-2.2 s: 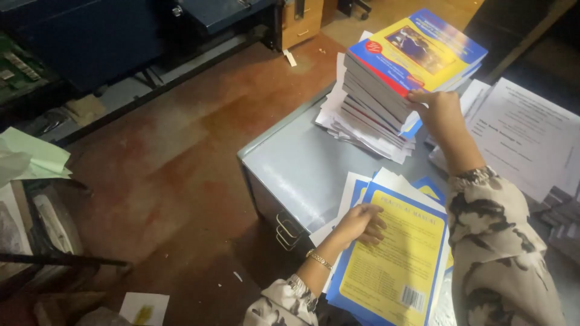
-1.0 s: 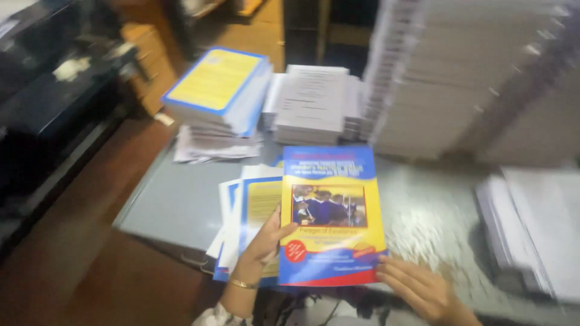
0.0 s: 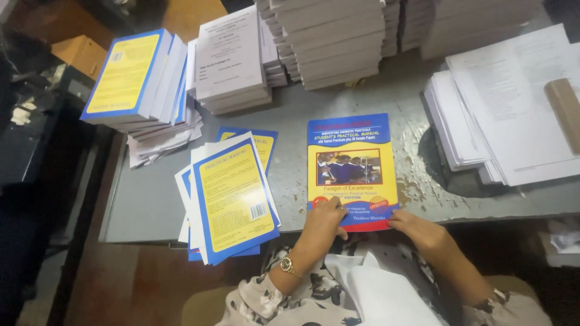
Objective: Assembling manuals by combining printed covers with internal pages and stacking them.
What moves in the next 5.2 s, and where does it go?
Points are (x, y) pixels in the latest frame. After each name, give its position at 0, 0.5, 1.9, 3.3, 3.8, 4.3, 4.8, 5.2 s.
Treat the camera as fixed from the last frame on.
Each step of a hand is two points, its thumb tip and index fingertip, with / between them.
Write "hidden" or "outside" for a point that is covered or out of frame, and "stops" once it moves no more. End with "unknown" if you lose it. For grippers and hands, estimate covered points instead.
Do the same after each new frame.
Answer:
blue, yellow and red front cover with white reverse: (352, 172) (347, 167) (270, 171) (270, 181) (262, 172) (273, 180) (278, 184) (276, 186)
left hand: (346, 237)/(343, 216) (340, 220)/(339, 213) (259, 164)/(245, 168) (245, 186)/(244, 192) (247, 176)/(246, 186) (248, 195)/(248, 202) (255, 203)/(255, 208) (251, 206)/(253, 214)
right hand: (398, 235)/(391, 224) (408, 232)/(416, 202) (318, 174)/(317, 157) (329, 179)/(329, 154) (295, 139)/(302, 125) (305, 143)/(311, 127) stops

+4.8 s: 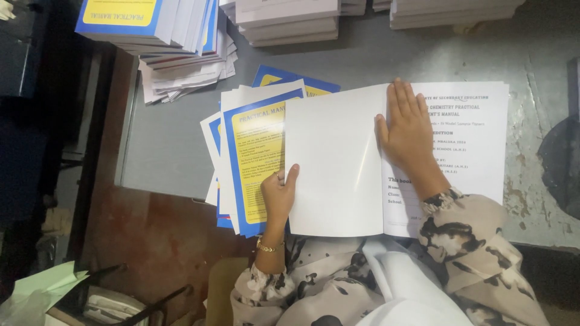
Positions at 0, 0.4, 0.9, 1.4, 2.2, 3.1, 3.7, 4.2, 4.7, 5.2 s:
manual with white printed page block: (446, 158) (446, 158) (446, 158) (446, 158) (456, 193) (396, 171) (410, 178) (392, 190) stops
blue, yellow and red front cover with white reverse: (335, 163) (332, 165) (322, 171) (281, 168) (274, 186) stops
yellow back cover with blue border: hidden hidden hidden hidden (448, 206) (394, 164) (401, 164) (496, 146) (529, 163) outside
left hand: (293, 170)/(291, 175) (289, 173)/(289, 182) (286, 183)/(285, 196) (242, 179)/(224, 174) (390, 212)/(421, 211) (359, 129)/(344, 85) (356, 92)/(338, 81) (426, 155)/(434, 130) (433, 155)/(435, 126) (393, 194)/(432, 157)
right hand: (377, 115)/(388, 89) (376, 115)/(387, 89) (383, 112)/(387, 87) (385, 128)/(393, 98) (507, 204)/(509, 176) (411, 230)/(412, 210) (404, 242)/(425, 204) (468, 212)/(455, 231) (577, 225)/outside (514, 294)/(528, 254)

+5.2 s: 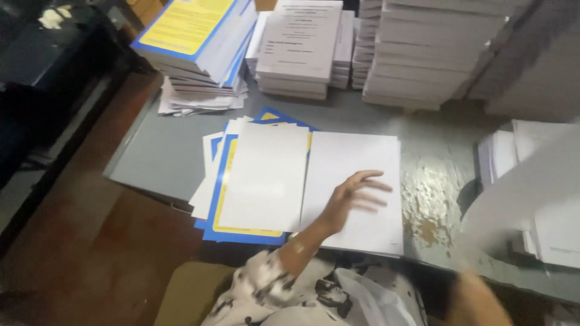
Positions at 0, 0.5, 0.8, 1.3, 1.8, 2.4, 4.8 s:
manual with white printed page block: (353, 190) (353, 190) (353, 187) (411, 191) (378, 229) (418, 205) (356, 196)
yellow back cover with blue border: (526, 190) (262, 184) (264, 185) (254, 181) stops
left hand: (354, 183)/(382, 174) (235, 197)/(233, 181) (233, 191)/(220, 181) (305, 200)/(297, 165) (332, 204)/(331, 207) (350, 199)/(336, 167) (319, 176)/(334, 154)
right hand: (442, 308)/(453, 275) (361, 242)/(329, 216) (360, 238)/(344, 224) (504, 201)/(491, 189) (432, 230)/(434, 228) (454, 231)/(487, 205) unknown

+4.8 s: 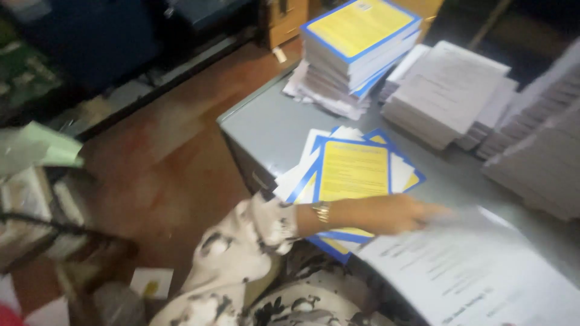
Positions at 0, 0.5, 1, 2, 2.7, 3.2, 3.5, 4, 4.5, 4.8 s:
manual with white printed page block: (471, 272) (416, 195) (413, 142) (469, 77) stops
left hand: (428, 228)/(454, 215) (354, 177)/(362, 167) (325, 137)/(339, 137) (328, 133)/(342, 138) (325, 128)/(339, 137) (318, 128)/(332, 136) (320, 130)/(331, 135) (321, 133)/(329, 135) stops

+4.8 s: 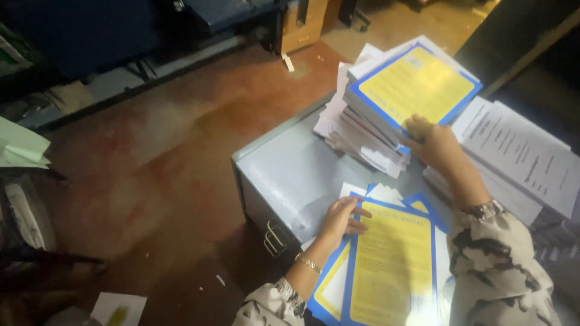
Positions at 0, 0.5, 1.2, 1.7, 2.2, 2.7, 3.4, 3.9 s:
yellow back cover with blue border: (415, 87) (416, 89) (418, 86) (421, 83) (427, 87) (424, 86) (397, 96) (411, 88)
second manual with white printed page block: hidden hidden hidden (393, 118) (393, 124) (390, 122) outside hidden
left hand: (355, 199)/(361, 200) (355, 200)/(362, 201) (358, 201)/(366, 202) (409, 152)/(402, 146) (406, 151)/(404, 146) (399, 140)/(396, 139) (383, 124)/(378, 123) (382, 112)/(378, 115)
right hand: (398, 142)/(403, 123) (401, 143)/(404, 126) (403, 142)/(402, 125) (412, 138)/(407, 126) (420, 136)/(408, 121) (411, 137)/(406, 112) outside unknown

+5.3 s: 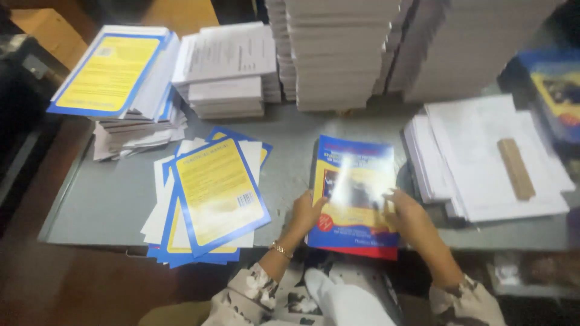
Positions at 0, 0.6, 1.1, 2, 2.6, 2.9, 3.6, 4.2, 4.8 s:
blue, yellow and red front cover with white reverse: (353, 197) (352, 197) (352, 188) (300, 179) (274, 188) (273, 197) (274, 198) (227, 213) (225, 200)
left hand: (328, 198)/(318, 197) (351, 264)/(354, 237) (341, 240)/(340, 236) (269, 208)/(278, 184) (249, 181)/(239, 182) (244, 193)/(236, 197) (244, 197)/(233, 203) (204, 217)/(193, 223) (195, 215)/(189, 208)
right hand: (385, 215)/(384, 198) (386, 232)/(392, 216) (410, 217)/(404, 207) (315, 167)/(315, 156) (320, 167)/(319, 153) (321, 167)/(319, 153) (322, 167)/(319, 152) (319, 165)/(319, 151) (353, 247)/(331, 228)

